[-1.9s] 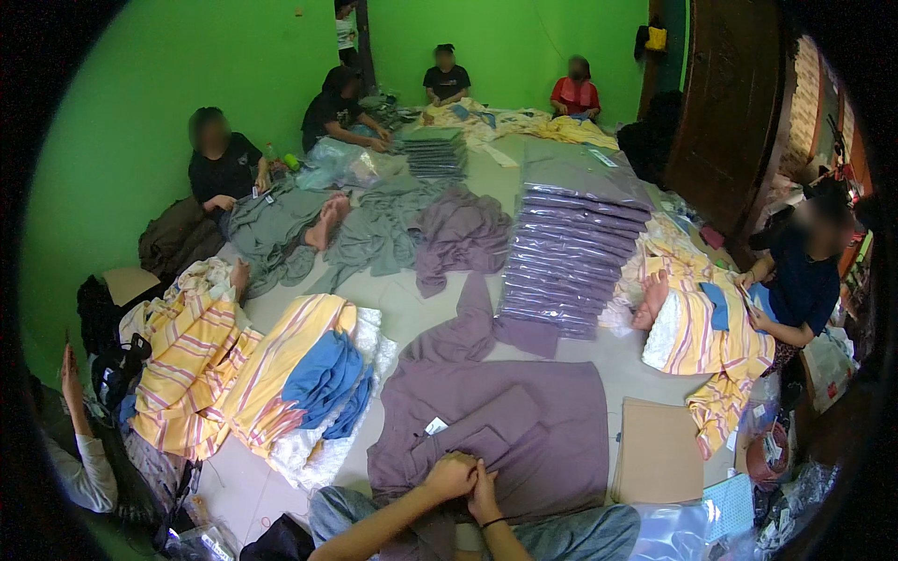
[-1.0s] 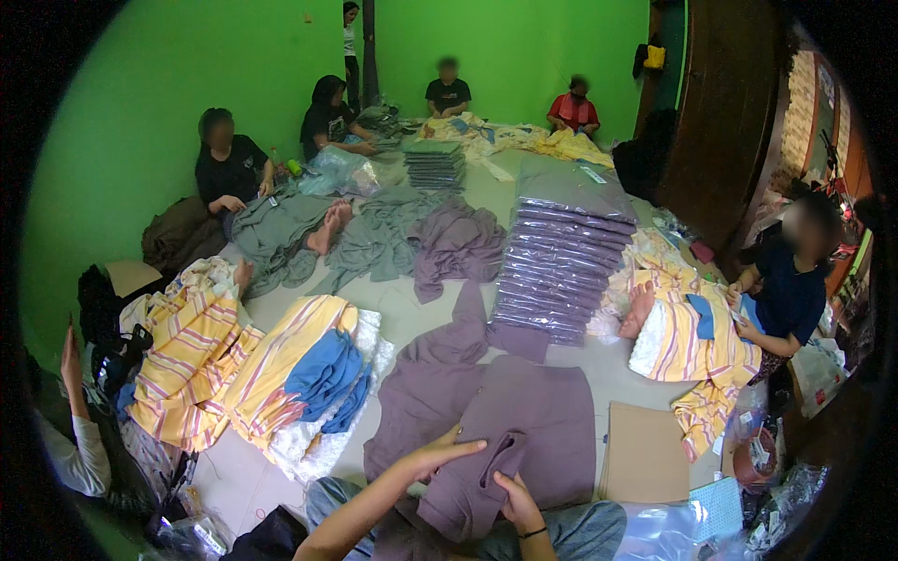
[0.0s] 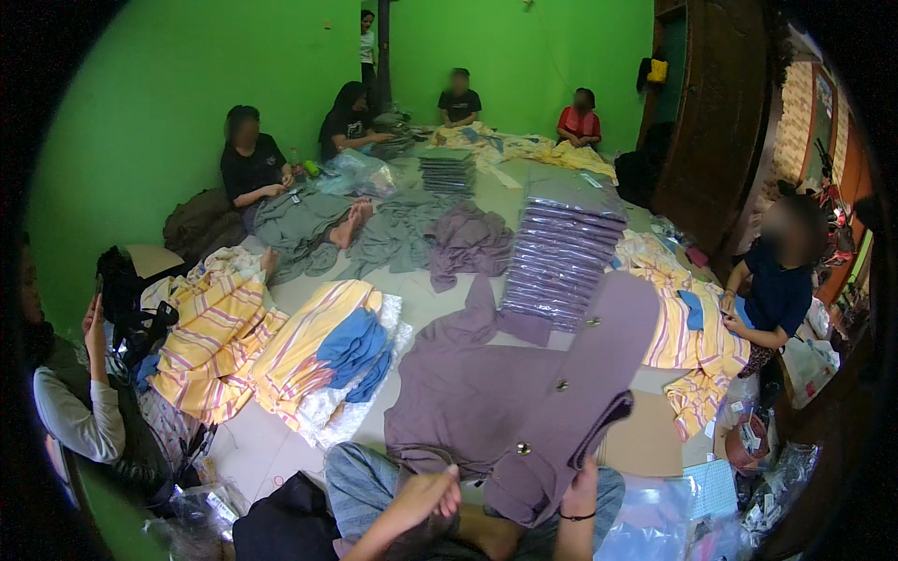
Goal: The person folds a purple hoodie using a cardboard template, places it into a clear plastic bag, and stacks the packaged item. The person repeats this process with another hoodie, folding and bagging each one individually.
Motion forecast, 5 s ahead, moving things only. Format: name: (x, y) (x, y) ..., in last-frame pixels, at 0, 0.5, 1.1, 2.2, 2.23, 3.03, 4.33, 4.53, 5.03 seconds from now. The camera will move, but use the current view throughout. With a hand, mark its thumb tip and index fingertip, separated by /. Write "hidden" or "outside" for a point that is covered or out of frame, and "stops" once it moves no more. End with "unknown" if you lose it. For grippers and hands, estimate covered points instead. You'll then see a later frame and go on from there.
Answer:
folded purple hoodie with buttons: (578, 400) (586, 426) (555, 424) (547, 430) (547, 431) (515, 437) hidden hidden hidden
clear plastic bag: (648, 522) (648, 522) (648, 522) (648, 522) (648, 522) (648, 522) (648, 522) (653, 500) (651, 488)
left hand: (457, 473)/(465, 494) (475, 458)/(494, 453) (463, 442)/(478, 434) (493, 466)/(504, 459) (495, 466)/(504, 458) (500, 489)/(472, 451) (642, 498)/(644, 490) (644, 498)/(645, 490) (661, 474)/(658, 465)
right hand: (577, 454)/(570, 437) (579, 497)/(588, 460) (562, 483)/(553, 457) (548, 483)/(540, 461) (548, 482)/(541, 461) (523, 463)/(521, 452) unknown

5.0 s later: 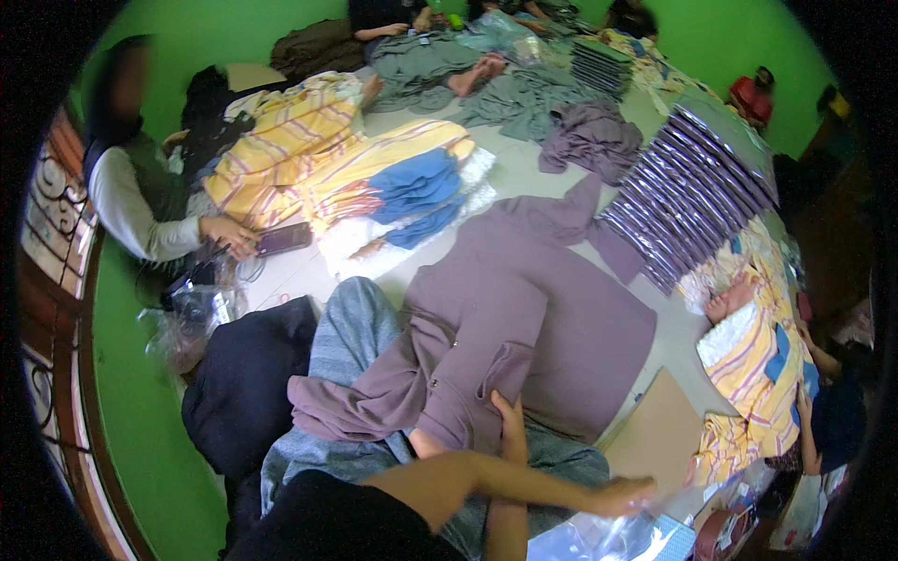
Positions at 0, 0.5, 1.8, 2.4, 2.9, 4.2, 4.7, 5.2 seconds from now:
folded purple hoodie with buttons: hidden (533, 437) (513, 395) (509, 421) (509, 401) (483, 395) stops
clear plastic bag: (617, 527) (551, 295) (535, 234) (544, 264) (566, 264) (402, 275) (465, 293) (468, 280)
left hand: (640, 508)/(646, 496) (486, 260)/(488, 226) (517, 309)/(518, 306) (527, 340)/(529, 335) (519, 349)/(520, 345) (513, 360)/(516, 353) (479, 347)/(444, 308) (482, 352)/(462, 331)

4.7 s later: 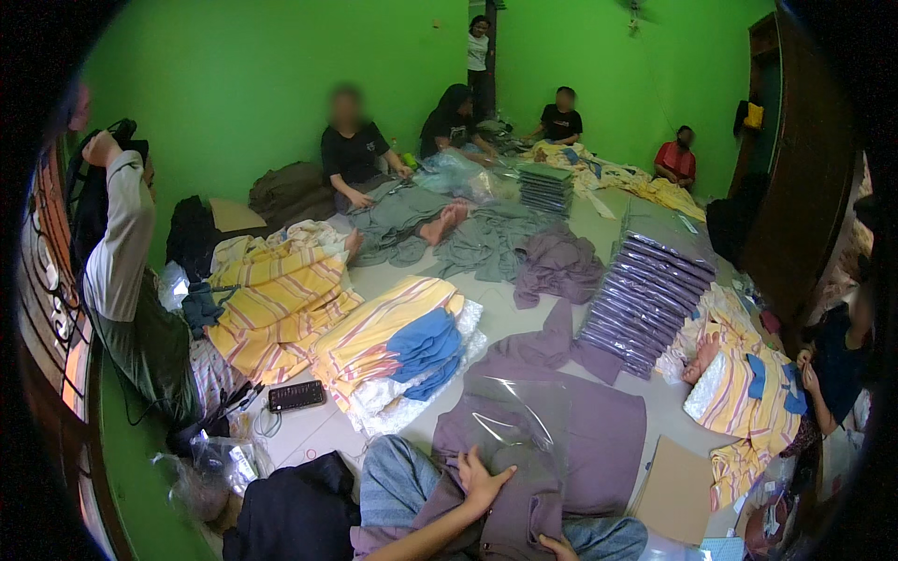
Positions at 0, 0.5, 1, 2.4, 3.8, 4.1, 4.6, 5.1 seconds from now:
folded purple hoodie with buttons: (527, 504) (529, 505) (520, 508) (514, 506) (533, 495) (525, 481) stops
clear plastic bag: (515, 432) (518, 425) (508, 428) (510, 431) (545, 428) (540, 423) (540, 413) (535, 412)
left hand: (506, 469)/(469, 445) (515, 472)/(488, 460) (498, 459)/(503, 462) (497, 472)/(495, 471) (472, 446)/(497, 459) (482, 448)/(504, 462) (491, 452)/(506, 464) (492, 471)/(503, 466)

